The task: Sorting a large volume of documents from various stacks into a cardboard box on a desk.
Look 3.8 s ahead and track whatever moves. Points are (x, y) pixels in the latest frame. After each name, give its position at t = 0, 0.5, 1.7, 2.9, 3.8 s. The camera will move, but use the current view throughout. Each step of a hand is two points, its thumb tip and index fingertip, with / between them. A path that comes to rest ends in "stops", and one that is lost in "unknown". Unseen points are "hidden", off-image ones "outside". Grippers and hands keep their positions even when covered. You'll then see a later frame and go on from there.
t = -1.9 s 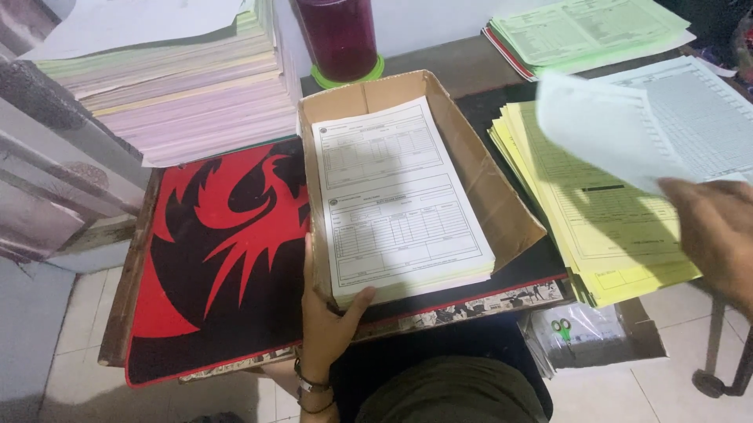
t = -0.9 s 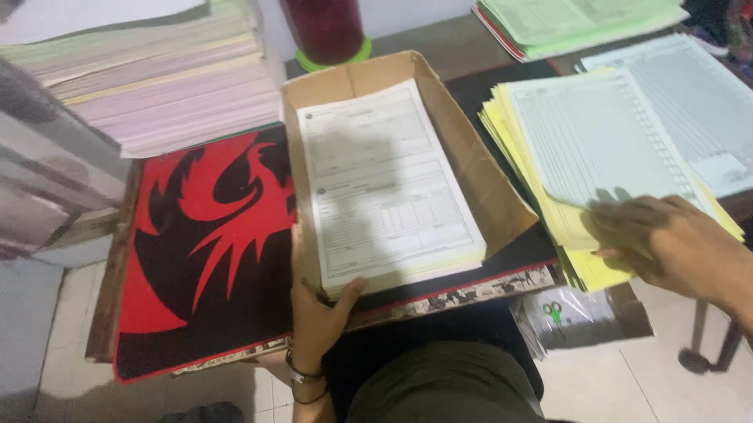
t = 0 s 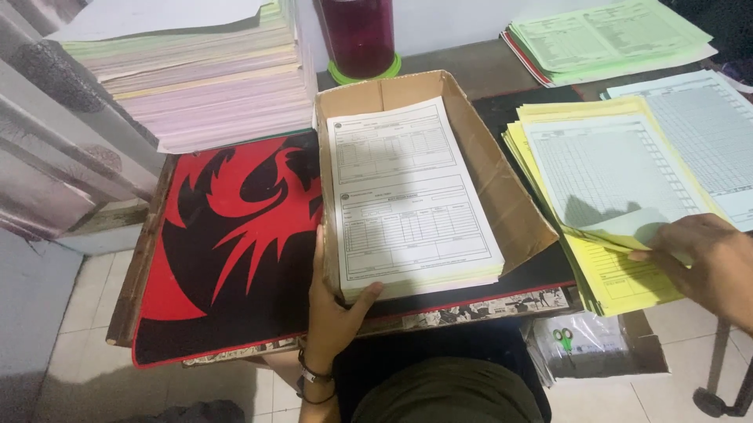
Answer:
light blue grid form: (606, 176) (603, 177) (605, 153) (423, 172) (407, 192)
yellow printed form: (606, 239) (613, 248) (642, 203) (450, 53) hidden
right hand: (641, 257)/(654, 254) (633, 267)/(640, 251) (667, 223)/(693, 204) (443, 240)/(420, 219) (505, 234)/(524, 206)

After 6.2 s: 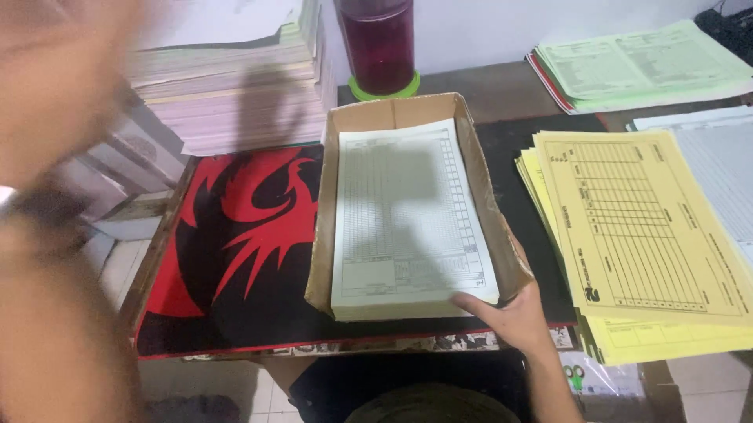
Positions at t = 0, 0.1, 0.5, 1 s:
white sheet with small table: (218, 21) (218, 21) (178, 19) (196, 20)
right hand: (453, 296)/(474, 252) (450, 298)/(466, 269) (449, 300)/(494, 221) (452, 299)/(496, 221)

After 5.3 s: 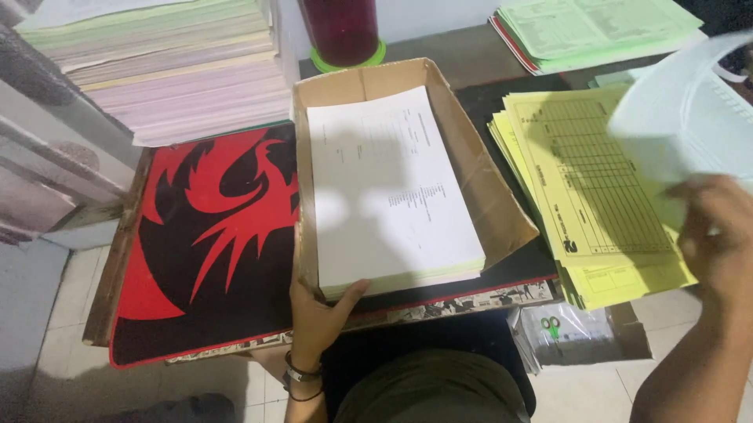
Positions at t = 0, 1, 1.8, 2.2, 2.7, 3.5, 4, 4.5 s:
light blue grid form: (682, 118) (631, 165) (629, 160) (626, 158) (612, 150) (653, 118) (492, 139) (390, 187)
dark yellow table form: (588, 170) (588, 170) (597, 211) (595, 210) (607, 209) (646, 169) hidden hidden
left hand: (366, 279)/(311, 229) (362, 282)/(296, 228) (364, 281)/(296, 226) (364, 282)/(297, 225) (365, 281)/(298, 226) (365, 280)/(297, 225) (365, 280)/(299, 224) (366, 281)/(304, 225)
right hand: (703, 219)/(677, 199) (623, 273)/(611, 233) (642, 232)/(653, 224) (645, 226)/(648, 214) (650, 214)/(672, 223) (694, 187)/(720, 181) (544, 215)/(523, 195) (397, 284)/(374, 250)

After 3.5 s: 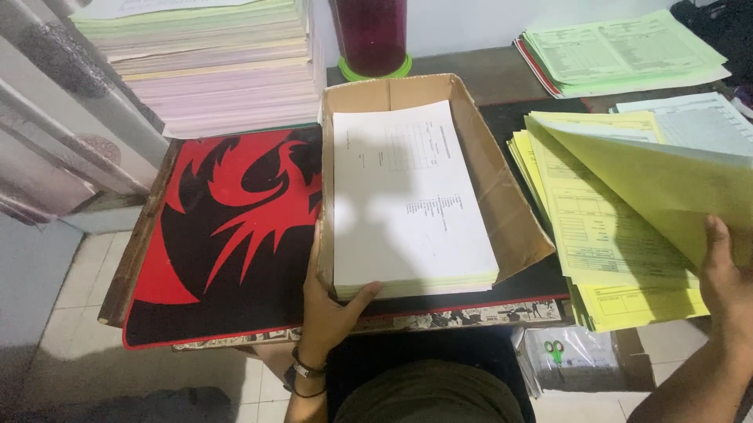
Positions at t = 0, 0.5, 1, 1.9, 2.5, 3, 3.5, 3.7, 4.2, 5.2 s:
light blue grid form: (671, 148) (517, 154) (413, 194) (405, 189) stops
white typed letter: (159, 6) (159, 6) (159, 6) (159, 6) (159, 6) (159, 6) (159, 6) (159, 6) outside outside
left hand: (379, 283)/(317, 224) (380, 283)/(320, 223) (380, 284)/(324, 224) (378, 284)/(317, 223) (377, 284)/(319, 225) (380, 282)/(321, 222) (379, 281)/(319, 221) (380, 279)/(323, 220) (280, 208)/(269, 178) outside/(238, 5)
right hand: (709, 218)/(736, 214) (563, 230)/(544, 210) (411, 289)/(393, 252) (454, 281)/(509, 198) unknown

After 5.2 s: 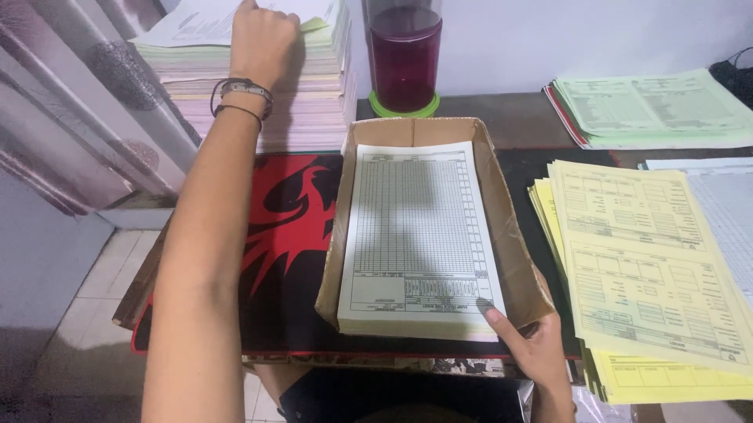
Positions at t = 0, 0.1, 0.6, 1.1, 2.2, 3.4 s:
white typed letter: (218, 24) (218, 24) (211, 28) (211, 26) (395, 144) (422, 230)
left hand: (275, 36)/(284, 41) (276, 32)/(286, 39) (260, 38)/(267, 27) (299, 31)/(286, 30) (351, 210)/(365, 209) (380, 329)/(317, 264)
right hand: (487, 310)/(512, 259) (487, 311)/(515, 261) (489, 312)/(517, 261) (488, 310)/(514, 261) (488, 314)/(509, 265) (494, 323)/(525, 275)

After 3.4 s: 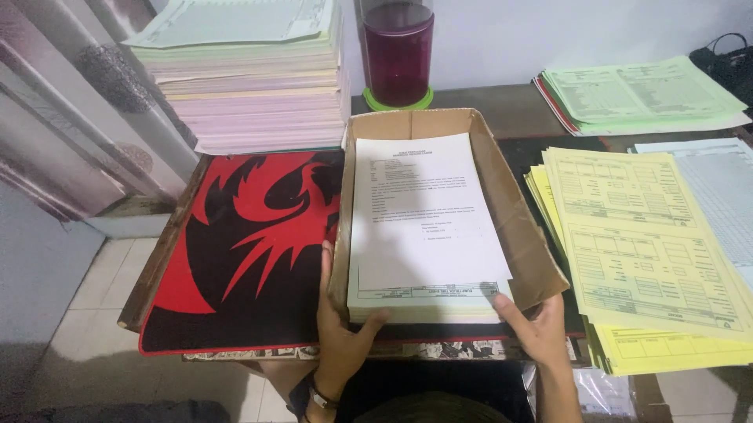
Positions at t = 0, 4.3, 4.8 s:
light blue grid form: (715, 200) outside (663, 221)
left hand: (387, 308)/(322, 250) (390, 306)/(371, 275) (394, 307)/(382, 285)
right hand: (496, 299)/(523, 253) outside (643, 305)/(644, 273)

